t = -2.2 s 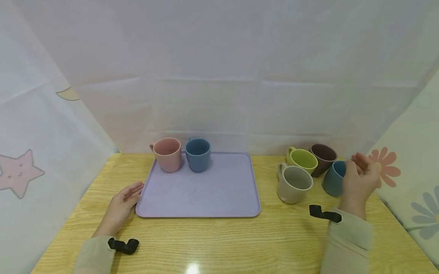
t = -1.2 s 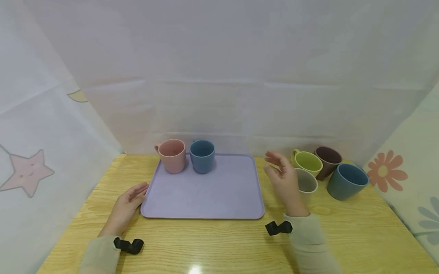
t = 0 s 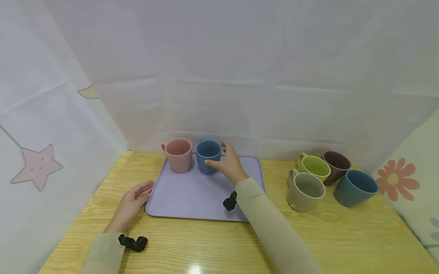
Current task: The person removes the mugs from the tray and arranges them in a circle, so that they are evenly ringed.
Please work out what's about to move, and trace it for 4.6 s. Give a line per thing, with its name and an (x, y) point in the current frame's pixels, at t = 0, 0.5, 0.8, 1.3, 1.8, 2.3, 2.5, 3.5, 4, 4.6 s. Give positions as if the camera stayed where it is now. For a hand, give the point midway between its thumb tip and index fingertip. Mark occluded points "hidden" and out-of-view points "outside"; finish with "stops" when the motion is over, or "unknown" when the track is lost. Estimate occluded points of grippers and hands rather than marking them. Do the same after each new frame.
blue mug: (209, 156) (209, 156) (209, 156) (212, 157) (214, 162) (221, 178) (224, 184) (281, 208) (329, 218) (362, 216)
right hand: (208, 150) (203, 150) (204, 150) (206, 153) (210, 158) (217, 171) (221, 177) (281, 200) (328, 208) (365, 207)

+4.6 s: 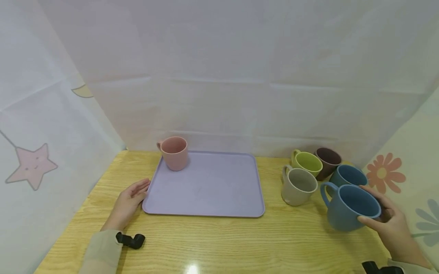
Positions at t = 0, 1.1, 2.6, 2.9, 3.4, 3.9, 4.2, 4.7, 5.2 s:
right hand: (354, 200) (355, 198) (362, 185) (332, 177) (263, 172) (217, 159) (198, 154) (181, 150) (169, 148)

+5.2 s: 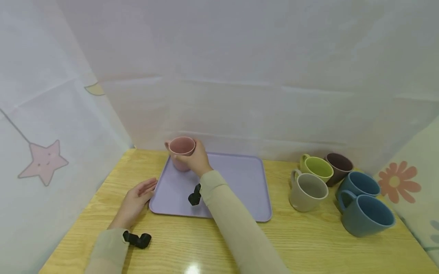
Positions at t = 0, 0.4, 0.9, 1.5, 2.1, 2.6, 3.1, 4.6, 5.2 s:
pink mug: (182, 154) (183, 153) (187, 157) (197, 170) (213, 182) (236, 195) (273, 210) (332, 227) (337, 226)
right hand: (177, 148) (179, 148) (183, 153) (193, 164) (210, 175) (234, 189) (272, 203) (334, 220) (340, 221)

